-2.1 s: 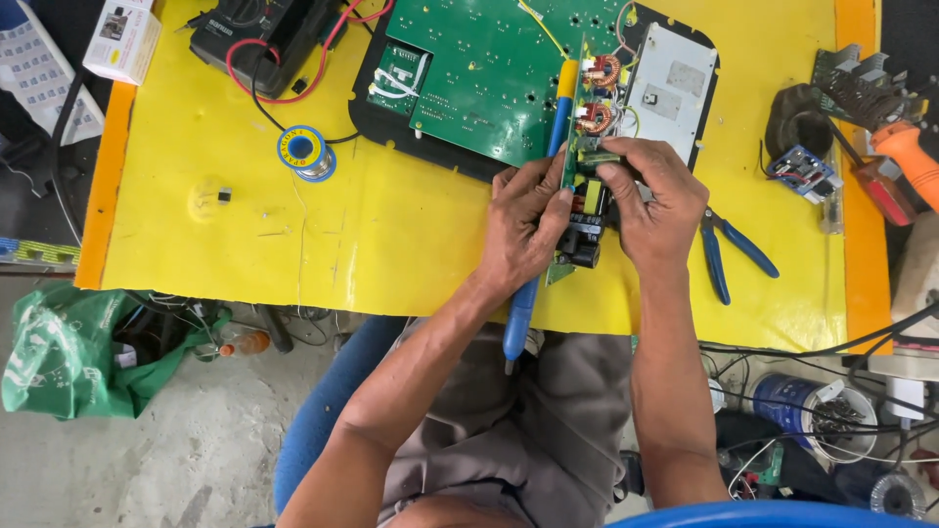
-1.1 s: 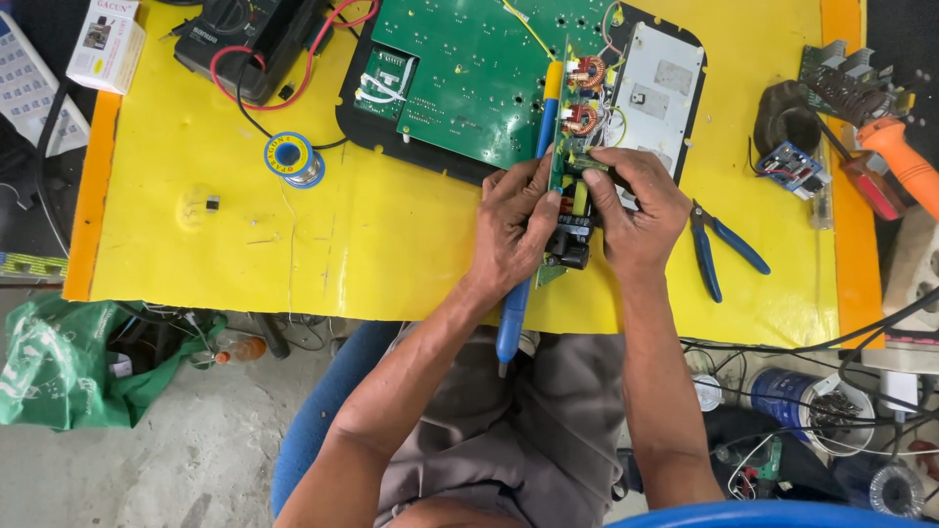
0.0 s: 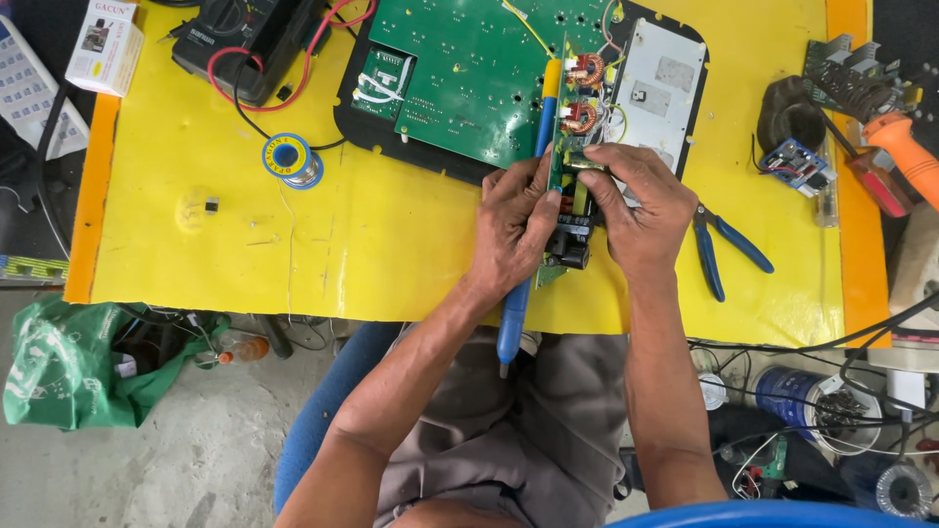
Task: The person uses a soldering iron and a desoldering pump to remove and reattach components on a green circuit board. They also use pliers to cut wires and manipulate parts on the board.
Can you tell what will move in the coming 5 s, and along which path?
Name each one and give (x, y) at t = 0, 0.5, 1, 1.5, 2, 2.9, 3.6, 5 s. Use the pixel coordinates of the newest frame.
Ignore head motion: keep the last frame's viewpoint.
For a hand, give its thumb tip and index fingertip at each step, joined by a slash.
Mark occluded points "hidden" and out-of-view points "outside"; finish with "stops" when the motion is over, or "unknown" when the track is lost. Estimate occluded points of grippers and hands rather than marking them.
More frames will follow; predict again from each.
blue desoldering pump with yellow cap: (533, 210) (531, 210) (489, 211) (146, 115) (195, 112) (185, 118) stops
narrow green circuit board with copper coils: (572, 157) (574, 158) (577, 165) (585, 169) (583, 164) (573, 179) (580, 169) (588, 137)
dark green cylindrical capacitor: (585, 161) (590, 161) (595, 167) (602, 168) (602, 166) (594, 164) (670, 139) (631, 175)
left hand: (553, 198)/(553, 152) (545, 198)/(555, 152) (495, 198)/(517, 154) (141, 90)/(156, 12) (205, 105)/(182, 64) (397, 328)/(382, 327) (423, 343)/(397, 342) (524, 127)/(534, 126)
right hand: (583, 169)/(590, 148) (587, 164)/(594, 143) (593, 173)/(601, 152) (600, 176)/(608, 156) (601, 174)/(609, 156) (590, 174)/(601, 153) (667, 152)/(666, 130) (626, 183)/(630, 160)

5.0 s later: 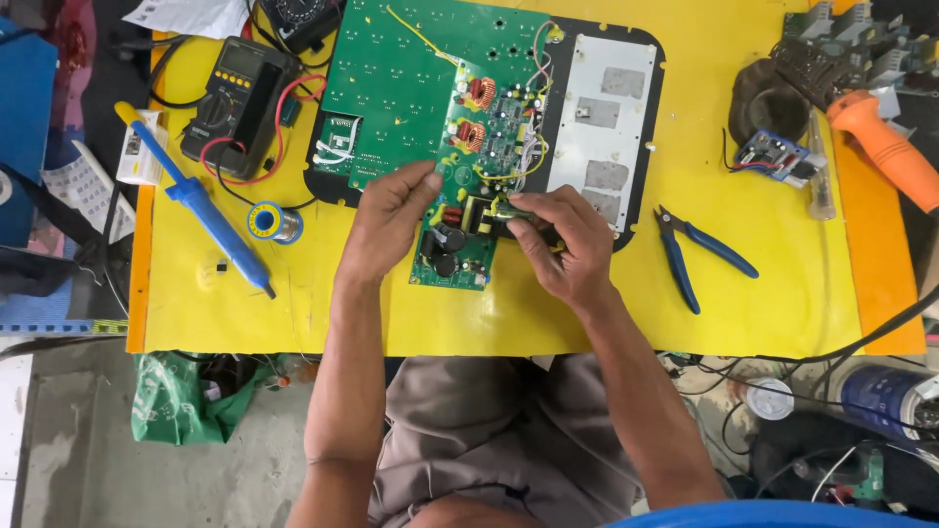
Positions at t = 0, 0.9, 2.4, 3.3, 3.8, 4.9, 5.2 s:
narrow green circuit board with copper coils: (477, 179) (467, 188) (420, 192) stops
dark green cylindrical capacitor: (516, 211) (484, 183) (448, 197) (445, 197) (458, 199) (458, 197) (469, 195)
left hand: (428, 175)/(444, 171) (443, 204)/(455, 182) (421, 223)/(423, 177) (420, 236)/(420, 192) (426, 244)/(423, 198) stops
right hand: (513, 219)/(511, 197) (492, 189)/(483, 168) (461, 207)/(447, 193) (457, 207)/(445, 187) (468, 205)/(460, 187) (467, 205)/(461, 183) (479, 207)/(476, 183)

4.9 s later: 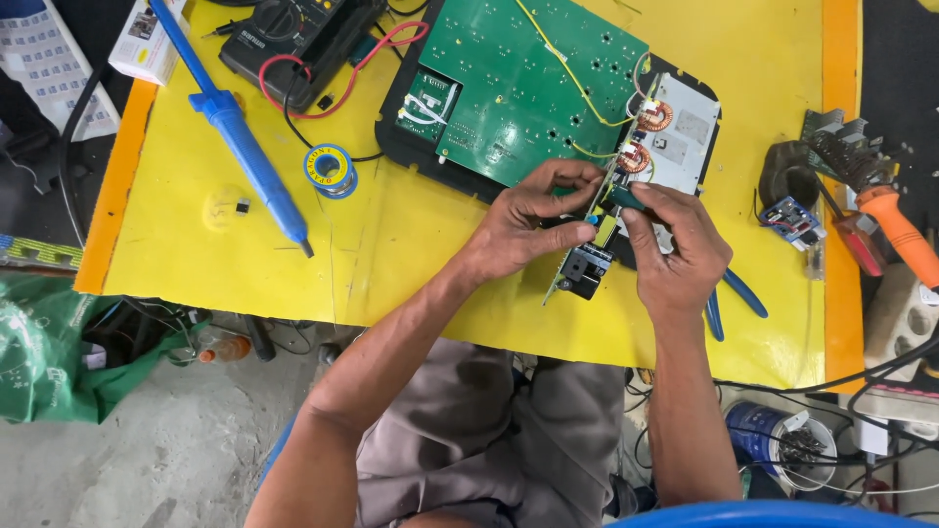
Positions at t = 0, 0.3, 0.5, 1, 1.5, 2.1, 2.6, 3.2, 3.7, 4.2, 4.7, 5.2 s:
dark green cylindrical capacitor: (627, 198) (627, 198) (630, 197) (624, 194) (623, 195) (626, 197) (629, 200) (627, 199) (634, 199) (629, 199) (670, 258) (647, 271)
left hand: (592, 239)/(600, 191) (590, 235)/(596, 186) (589, 229)/(593, 181) (587, 227)/(593, 180) (584, 223)/(593, 181) (587, 228)/(595, 185) (591, 230)/(596, 187) (590, 231)/(597, 189) (592, 230)/(598, 192) (594, 231)/(602, 192) (572, 212)/(581, 191) (567, 200)/(579, 192)
right hand: (630, 207)/(640, 185) (632, 211)/(644, 189) (636, 208)/(645, 188) (634, 200)/(636, 181) (624, 201)/(630, 182) (630, 201)/(633, 184) (635, 205)/(636, 192) (634, 205)/(637, 190) (637, 207)/(639, 193) (633, 206)/(636, 191) (668, 265)/(673, 247) (632, 278)/(639, 258)

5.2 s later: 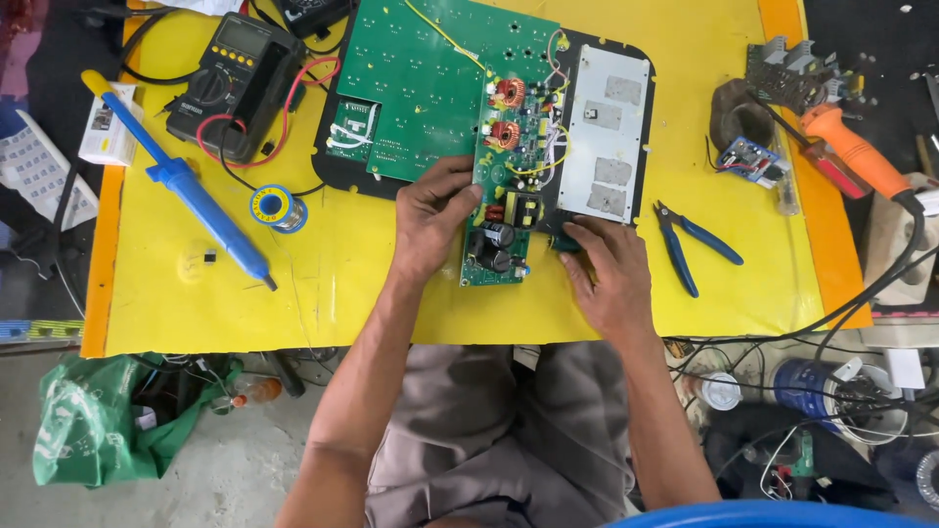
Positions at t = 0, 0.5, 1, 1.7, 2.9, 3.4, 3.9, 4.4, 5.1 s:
narrow green circuit board with copper coils: (511, 176) (514, 172) (542, 170) (536, 181) (540, 183) (528, 182) (520, 186) (500, 190) (496, 194)
thin strand of solder wire: hidden hidden hidden hidden hidden hidden (322, 325) (298, 366) (381, 367)
left hand: (477, 190)/(486, 180) (492, 182)/(506, 170) (541, 181)/(547, 167) (540, 194)/(544, 180) (540, 258)/(546, 218) (510, 259)/(528, 225) (325, 342)/(323, 328) (316, 353)/(351, 370) (257, 337)/(312, 327)
right hand: (564, 252)/(567, 231) (568, 252)/(575, 228) (579, 250)/(584, 230) (609, 179)/(604, 160) (540, 268)/(583, 192) (514, 279)/(569, 201) (495, 282)/(558, 204) (464, 284)/(523, 217) (489, 414)/(483, 415)

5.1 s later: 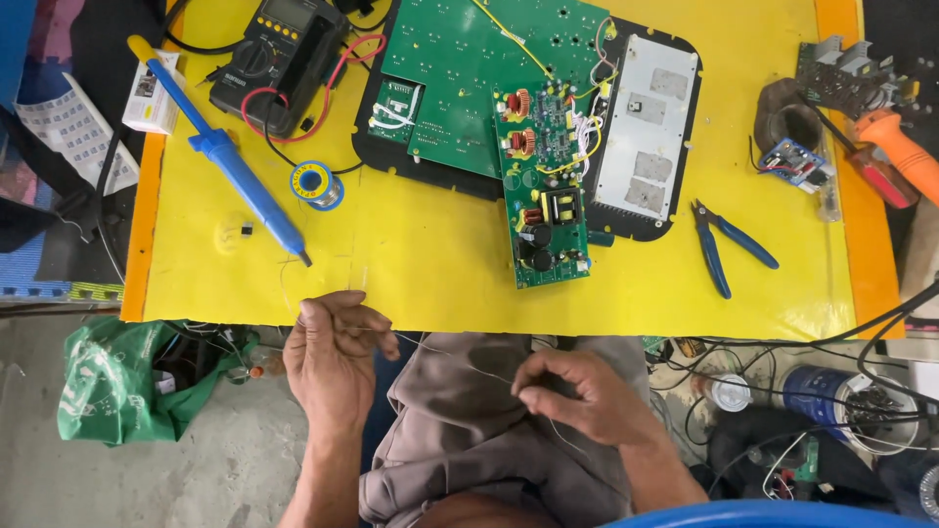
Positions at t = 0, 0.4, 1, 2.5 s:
thin strand of solder wire: (425, 346) (490, 315) (408, 339) (411, 305)
orange-handled soldering iron: (894, 144) (894, 144) (894, 144) (657, 209)
left hand: (308, 310)/(361, 303) (387, 346)/(367, 408) (532, 311)/(536, 301) (500, 197)/(498, 205)
right hand: (529, 399)/(520, 400) (601, 305)/(599, 290) (670, 259)/(675, 262) (608, 191)/(622, 187)

